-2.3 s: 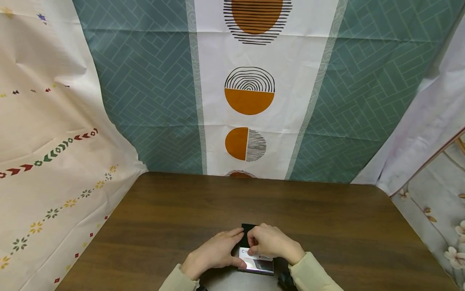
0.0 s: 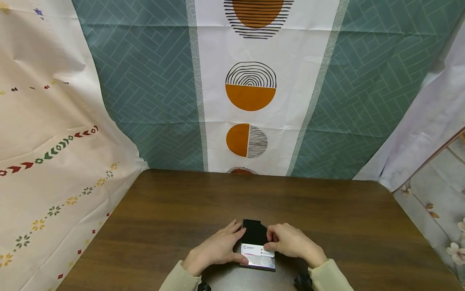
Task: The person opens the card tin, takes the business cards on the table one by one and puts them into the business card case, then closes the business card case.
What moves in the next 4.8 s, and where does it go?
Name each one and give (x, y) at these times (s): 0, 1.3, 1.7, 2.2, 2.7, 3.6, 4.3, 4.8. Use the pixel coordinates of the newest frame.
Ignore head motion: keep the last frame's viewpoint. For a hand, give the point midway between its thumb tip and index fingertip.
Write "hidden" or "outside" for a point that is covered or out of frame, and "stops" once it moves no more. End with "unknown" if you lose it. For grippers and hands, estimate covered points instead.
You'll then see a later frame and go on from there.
right hand: (264, 247) (266, 257) stops

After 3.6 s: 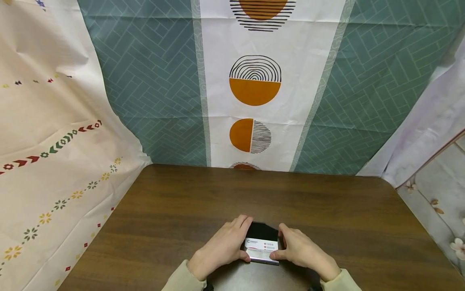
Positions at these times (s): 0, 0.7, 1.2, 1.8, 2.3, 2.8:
left hand: (251, 240) (251, 249) (252, 249) (255, 250) (252, 249) (250, 250)

